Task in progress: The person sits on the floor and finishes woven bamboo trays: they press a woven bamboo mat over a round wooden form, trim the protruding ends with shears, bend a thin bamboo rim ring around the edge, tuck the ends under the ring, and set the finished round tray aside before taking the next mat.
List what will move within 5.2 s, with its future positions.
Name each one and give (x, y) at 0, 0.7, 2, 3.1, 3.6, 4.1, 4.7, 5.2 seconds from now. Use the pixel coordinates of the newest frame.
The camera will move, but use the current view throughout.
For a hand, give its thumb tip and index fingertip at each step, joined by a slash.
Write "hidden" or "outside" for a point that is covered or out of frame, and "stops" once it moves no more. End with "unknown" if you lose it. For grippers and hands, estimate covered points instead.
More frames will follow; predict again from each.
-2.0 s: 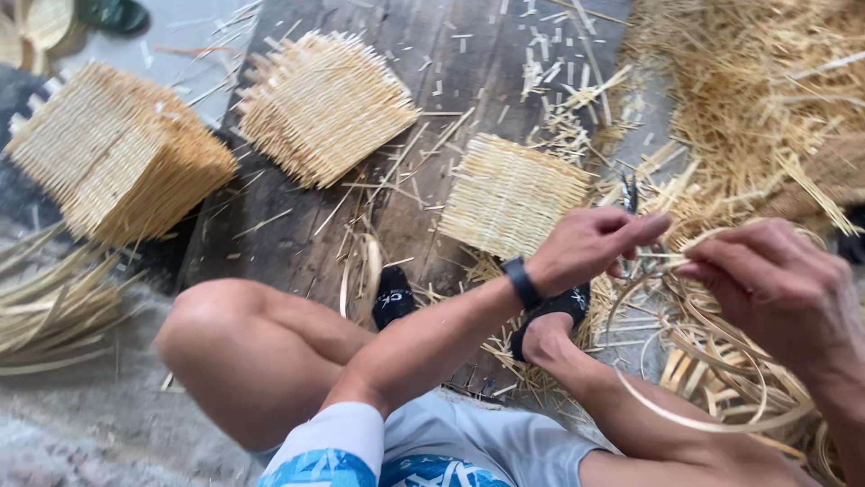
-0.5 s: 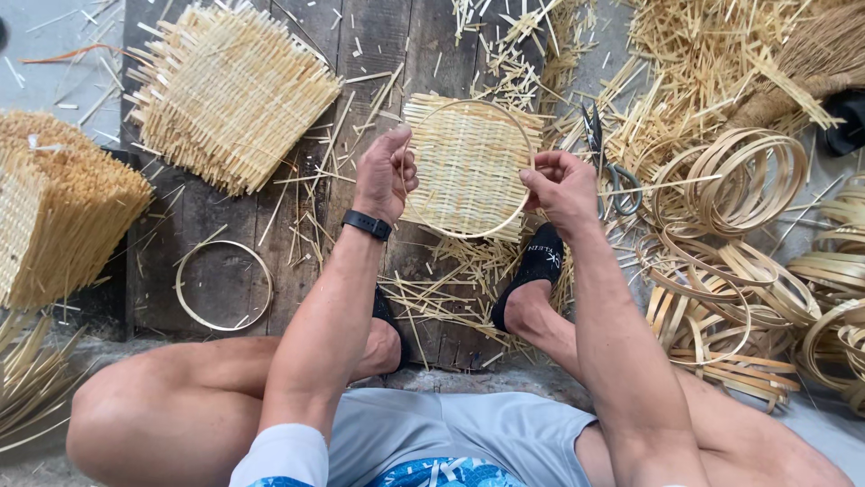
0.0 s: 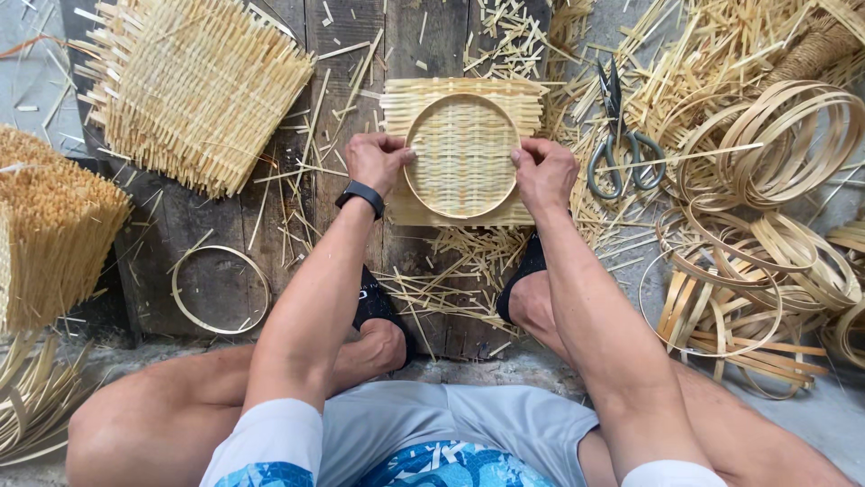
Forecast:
woven bamboo mat: (462, 152) (462, 152) (476, 135) (508, 113) (520, 126) (532, 142) (507, 112) (467, 105)
thin bamboo rim ring: (462, 156) (464, 158) (472, 144) (503, 123) hidden hidden hidden hidden
round dark wooden form: hidden hidden hidden hidden (469, 154) (482, 136) (478, 157) (477, 153)
large metal shears: (619, 135) (619, 135) (619, 135) (619, 135) (621, 130) (648, 145) (550, 167) (549, 147)
left hand: (408, 154)/(404, 144) (411, 159)/(405, 146) (466, 91)/(467, 91) (496, 134)/(479, 112) (469, 181)/(448, 151) (505, 172)/(500, 115) (512, 182)/(477, 122) (504, 191)/(485, 122)
right hand: (518, 151)/(521, 143) (518, 149)/(524, 146) (429, 212)/(431, 154) (710, 159)/(709, 167) (613, 185)/(644, 162) (608, 179)/(613, 178) (550, 191)/(586, 181) (562, 155)/(587, 160)

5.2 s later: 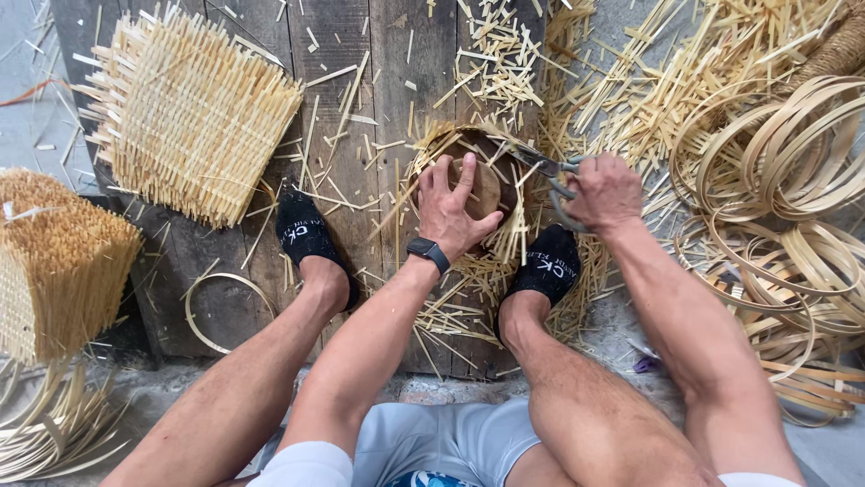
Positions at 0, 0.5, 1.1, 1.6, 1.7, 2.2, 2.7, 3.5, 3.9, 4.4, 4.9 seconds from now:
woven bamboo mat: (453, 134) (462, 139) (474, 144) (442, 153) (434, 148) (411, 176) (419, 173) (459, 145) (523, 166) hidden hidden
round dark wooden form: (466, 183) (465, 189) (469, 193) (474, 189) (472, 184) (472, 190) (472, 188) (477, 189) (477, 192) (470, 191) (483, 197)
large metal shears: (547, 168) (556, 175) (548, 171) (542, 163) (553, 167) (543, 162) (541, 163) (542, 159) (533, 163) (620, 139) (630, 139)
left hand: (497, 219)/(472, 152) (492, 226)/(472, 156) (493, 223)/(476, 154) (475, 237)/(494, 168) (480, 230)/(480, 156) (471, 233)/(497, 166) (491, 224)/(481, 151) (497, 225)/(489, 152) (476, 237)/(505, 173) (483, 211)/(464, 147) (490, 137)/(474, 130)
right hand: (562, 175)/(590, 179) (571, 181)/(595, 183) (567, 191)/(595, 177) (565, 176)/(592, 173) (571, 177)/(596, 174) (563, 184)/(594, 170) (560, 182)/(595, 171) (563, 180)/(594, 165) (569, 186)/(590, 164) (602, 165)/(619, 172) (527, 186)/(532, 186)

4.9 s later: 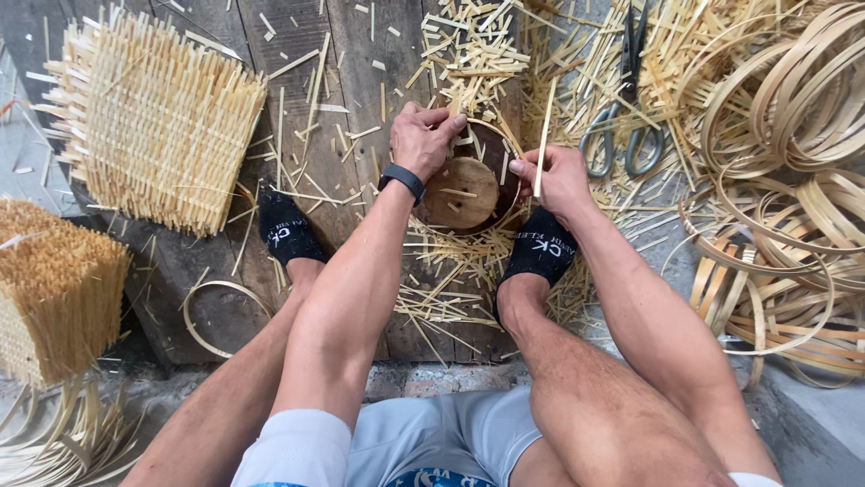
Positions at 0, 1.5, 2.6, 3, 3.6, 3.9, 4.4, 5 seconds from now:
woven bamboo mat: hidden hidden (406, 145) outside outside stops
thin bamboo rim ring: (468, 176) (460, 171) (406, 148) outside outside stops
round dark wooden form: (465, 183) (461, 172) (579, 176) (574, 200) (445, 167) (449, 177) (446, 181) (434, 177)
woven bamboo mat: (160, 118) (160, 118) (160, 118) (160, 118) (160, 118) (178, 135) (182, 133) (174, 128)
left hand: (466, 116)/(450, 109) (428, 202)/(432, 201) (453, 198)/(450, 170) (278, 21)/(295, 3) (315, 112)/(301, 88) (191, 221)/(166, 209) (225, 226)/(195, 218) (178, 184)/(149, 193)
right hand: (513, 164)/(519, 164) (501, 192)/(505, 194) (633, 187)/(594, 161) (613, 213)/(591, 179) (488, 179)/(481, 167) (514, 200)/(502, 202) (498, 219)/(494, 218) (475, 226)/(477, 232)

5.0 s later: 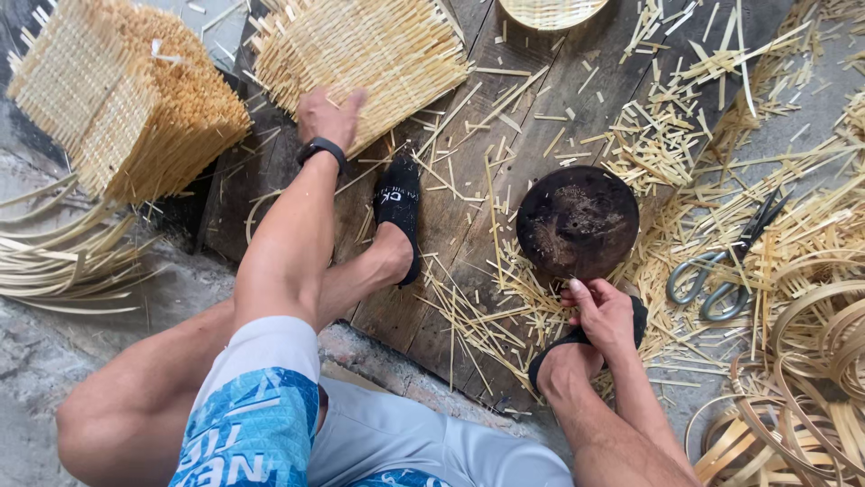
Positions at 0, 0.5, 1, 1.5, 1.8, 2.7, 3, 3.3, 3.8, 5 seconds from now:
woven bamboo mat: (365, 57) (359, 43) (590, 216) (585, 218) (592, 219) (590, 233) stops
thin bamboo rim ring: hidden hidden hidden hidden hidden outside (707, 328) (649, 420) (664, 397) (586, 225)
left hand: (362, 104)/(330, 95) (310, 74)/(309, 80) (525, 214)/(520, 210) (531, 201)/(518, 184) (542, 198)/(515, 160) (753, 336)/(780, 329) (696, 314)/(724, 301) (720, 320)/(633, 320) (644, 258)/(619, 300) (538, 189)/(538, 182)
right hand: (578, 282)/(572, 288) (589, 287)/(585, 282) (665, 257)/(648, 251) (628, 258)/(635, 254) (838, 317)/outside outside (777, 465)/outside (706, 413)/(725, 397) (726, 328)/(723, 305) (642, 247)/(653, 238)

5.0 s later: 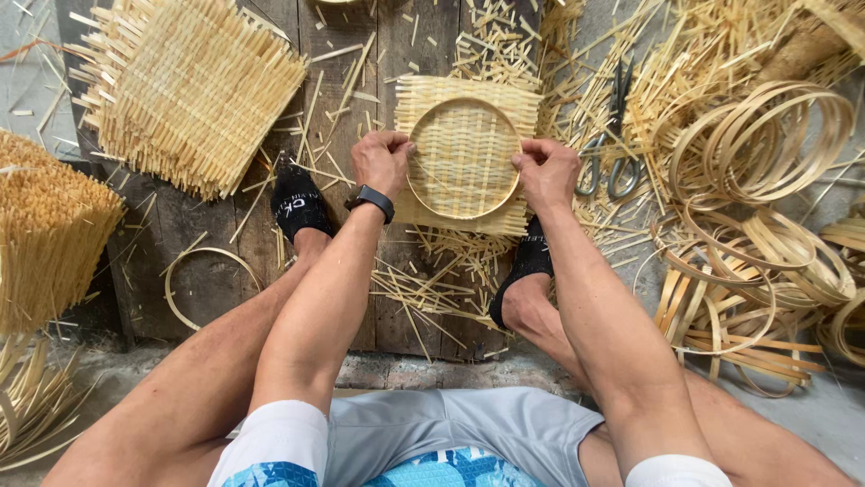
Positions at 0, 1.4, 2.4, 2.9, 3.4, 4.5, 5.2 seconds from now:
large metal shears: (614, 135) (614, 135) (614, 135) (614, 135) (621, 138) (560, 170) (540, 147)
woven bamboo mat: (464, 154) (462, 148) (466, 155) (470, 149) (500, 114) (512, 183) (449, 124)
left hand: (409, 144)/(406, 138) (409, 152)/(401, 146) (460, 89)/(460, 93) (477, 134)/(463, 113) (447, 205)/(448, 189) (480, 197)/(473, 123) (486, 197)/(489, 128)
right hand: (517, 157)/(523, 144) (512, 155)/(520, 140) (483, 93)/(481, 97) (663, 138)/(668, 151) (594, 183)/(628, 166) (538, 200)/(556, 212) (564, 164)/(585, 160)

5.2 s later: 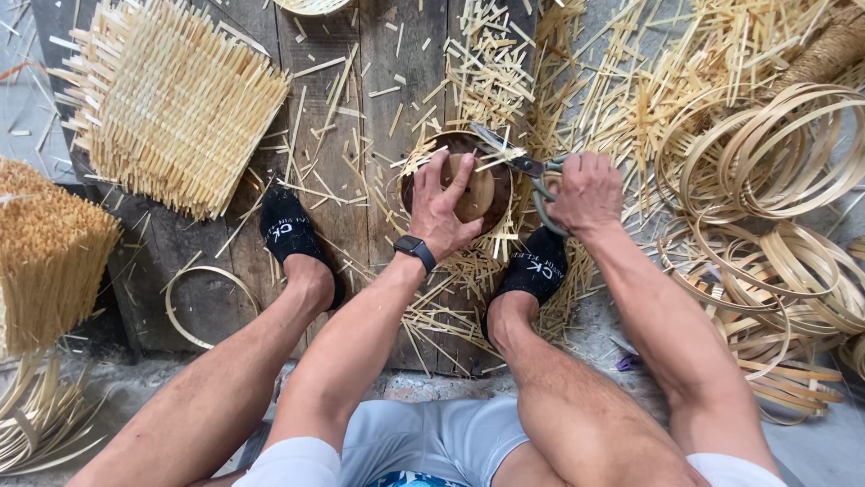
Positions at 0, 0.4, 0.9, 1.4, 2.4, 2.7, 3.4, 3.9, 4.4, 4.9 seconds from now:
large metal shears: (532, 168) (532, 168) (541, 163) (532, 157) (538, 164) (524, 161) (528, 163) (545, 159) (631, 130) (631, 130)
woven bamboo mat: (432, 149) (439, 144) (406, 160) (437, 141) (444, 136) (441, 146) (473, 149) hidden hidden hidden
left hand: (474, 223)/(473, 155) (460, 229)/(481, 166) (469, 230)/(460, 156) (461, 234)/(478, 165) (469, 234)/(469, 157) (470, 231)/(466, 154) (446, 237)/(487, 174) (466, 241)/(490, 176) (457, 146)/(446, 138) (460, 131)/(455, 132)
right hand: (561, 182)/(583, 179) (559, 180)/(579, 175) (560, 172)/(580, 168) (555, 172)/(578, 160) (559, 177)/(579, 171) (557, 171)/(573, 169) (553, 179)/(573, 166) (554, 173)/(575, 173) (531, 194)/(538, 186) (516, 197)/(526, 195)

